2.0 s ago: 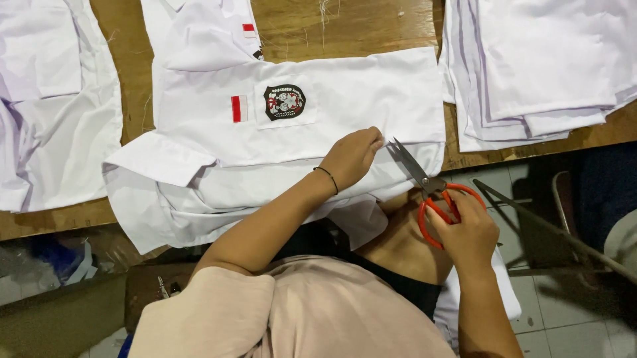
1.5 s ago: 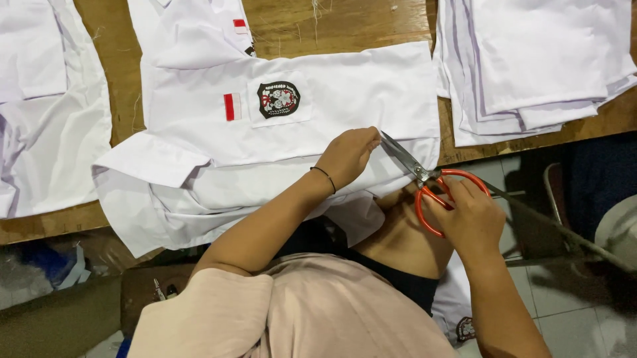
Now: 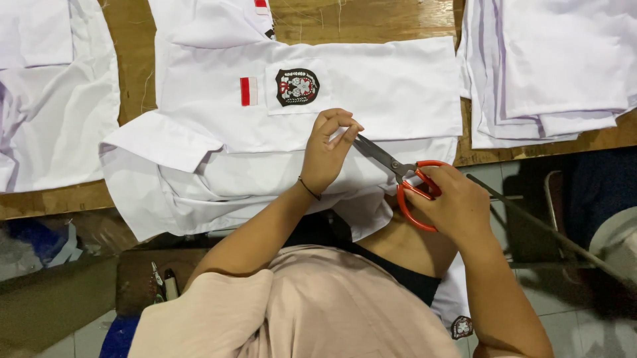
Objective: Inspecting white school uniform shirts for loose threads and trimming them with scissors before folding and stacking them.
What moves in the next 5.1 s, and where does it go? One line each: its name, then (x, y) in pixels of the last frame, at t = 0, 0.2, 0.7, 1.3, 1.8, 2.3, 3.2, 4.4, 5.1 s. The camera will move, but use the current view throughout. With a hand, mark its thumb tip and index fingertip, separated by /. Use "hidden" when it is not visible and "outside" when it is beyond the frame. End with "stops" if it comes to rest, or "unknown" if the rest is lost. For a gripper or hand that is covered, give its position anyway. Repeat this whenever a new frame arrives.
red-handled scissors: (404, 174) (403, 173) (404, 176) (440, 189) (443, 193) (440, 183) (425, 182) (350, 145) (378, 113)
left hand: (356, 125)/(359, 129) (357, 128)/(360, 133) (359, 126)/(361, 131) (327, 7)/(331, 5) (293, 33)/(302, 32) (299, 132)/(302, 122) (289, 104)/(288, 108) (298, 104)/(297, 110) (269, 94)/(275, 105)
right hand: (405, 193)/(422, 171) (406, 191)/(420, 170) (408, 195)/(420, 176) (436, 201)/(440, 193) (437, 203)/(442, 197) (434, 194)/(440, 186) (420, 194)/(426, 184) (356, 165)/(371, 141) (385, 134)/(397, 110)

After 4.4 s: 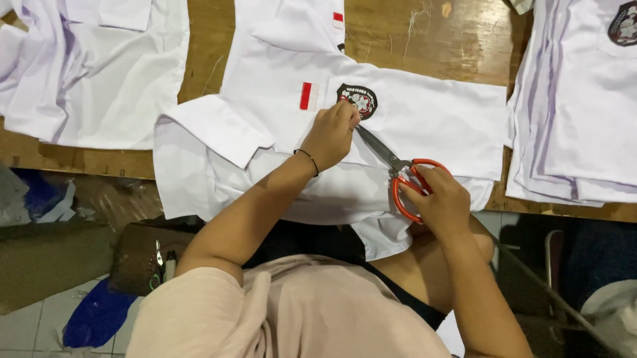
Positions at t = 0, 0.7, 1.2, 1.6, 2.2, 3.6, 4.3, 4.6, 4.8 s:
red-handled scissors: (400, 168) (436, 144) (440, 58) (433, 44) (443, 37) (435, 36) stops
left hand: (357, 118)/(353, 123) (339, 104)/(340, 114) (328, 96)/(332, 100) (323, 90)/(322, 80) (381, 13)/(383, 11) (261, 138)/(283, 141) (275, 34)/(282, 28) (303, 74)/(304, 34) (302, 74)/(300, 22)
right hand: (397, 187)/(417, 168) (433, 164)/(450, 144) (441, 77)/(455, 56) (440, 57)/(446, 44) (443, 53)/(453, 38) (439, 54)/(445, 35) (327, 63)/(330, 51) (309, 55)/(311, 44) (311, 51)/(315, 48)

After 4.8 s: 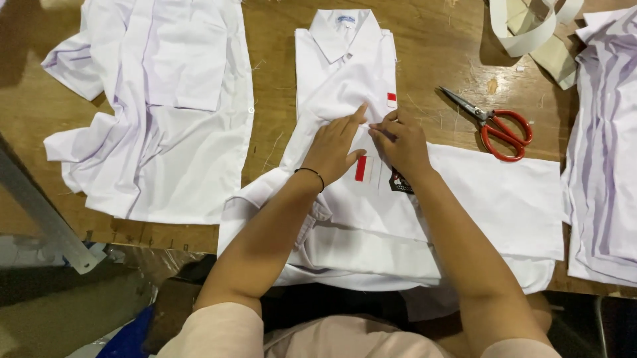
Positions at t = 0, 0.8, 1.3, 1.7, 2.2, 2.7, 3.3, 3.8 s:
left hand: (362, 151)/(365, 108) (362, 149)/(367, 114) (328, 125)/(341, 109) (342, 146)/(347, 115) (342, 149)/(345, 114) (344, 154)/(344, 108) stops
right hand: (371, 131)/(374, 128) (376, 130)/(376, 129) (444, 102)/(432, 114) (371, 129)/(372, 122) (426, 103)/(440, 96) (345, 141)/(346, 133) (426, 112)/(422, 120) (345, 148)/(348, 144)

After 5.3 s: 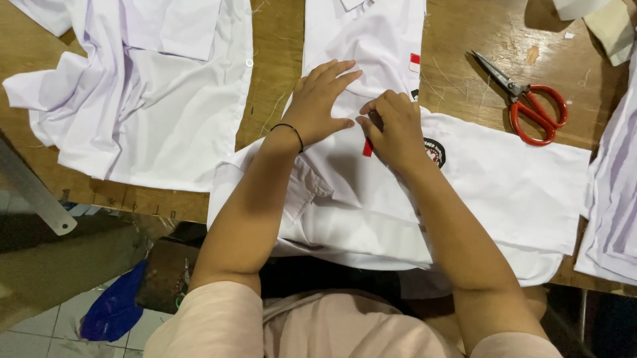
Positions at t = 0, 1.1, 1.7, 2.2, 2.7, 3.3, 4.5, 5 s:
white uniform shirt with badge and flag patch: (385, 191) (385, 191) (407, 192) (403, 192) (400, 189) (418, 202) stops
left hand: (353, 125)/(361, 76) (346, 103)/(359, 74) (356, 104)/(363, 72) (354, 106)/(362, 74) (353, 105)/(361, 74) (356, 107)/(362, 75) (465, 188)/(466, 157) (466, 190)/(465, 157)
right hand: (361, 119)/(365, 115) (336, 145)/(347, 108) (474, 174)/(489, 146) (537, 147)/(555, 133) (540, 129)/(553, 113) (496, 175)/(506, 146) (511, 191)/(523, 165) (548, 195)/(571, 174)

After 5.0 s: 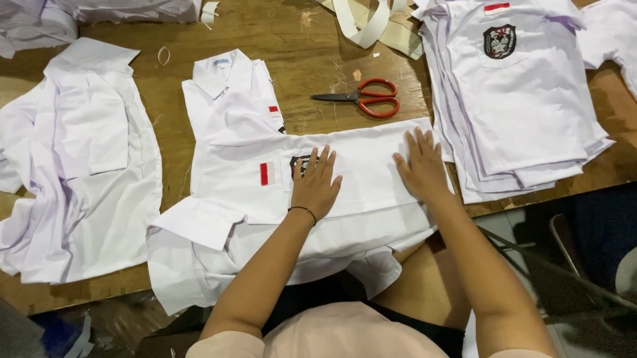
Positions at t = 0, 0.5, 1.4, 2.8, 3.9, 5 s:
left hand: (340, 177)/(333, 155) (338, 176)/(334, 155) (339, 179)/(335, 158) (342, 179)/(335, 158) (340, 178)/(335, 156) (248, 212)/(232, 185)
right hand: (395, 155)/(408, 136) (345, 170)/(349, 149) (420, 149)/(435, 134) (357, 164)/(360, 143) (357, 167)/(360, 146) (389, 158)/(396, 142)

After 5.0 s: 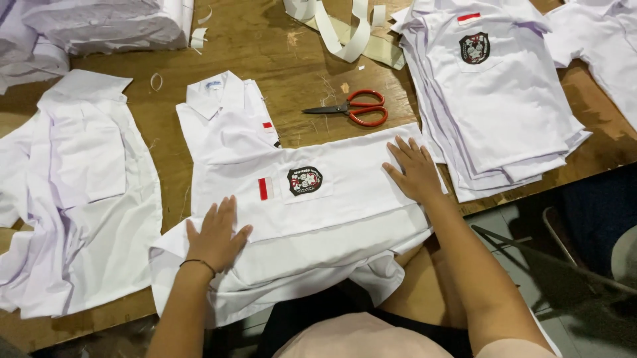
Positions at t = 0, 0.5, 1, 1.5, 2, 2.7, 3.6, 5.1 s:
left hand: (250, 226)/(233, 200) (190, 222)/(183, 205) (181, 224)/(175, 226) (158, 258)/(164, 232) (148, 259)/(161, 243) (147, 260)/(159, 241) (177, 241)/(192, 230) (198, 215)/(201, 197)

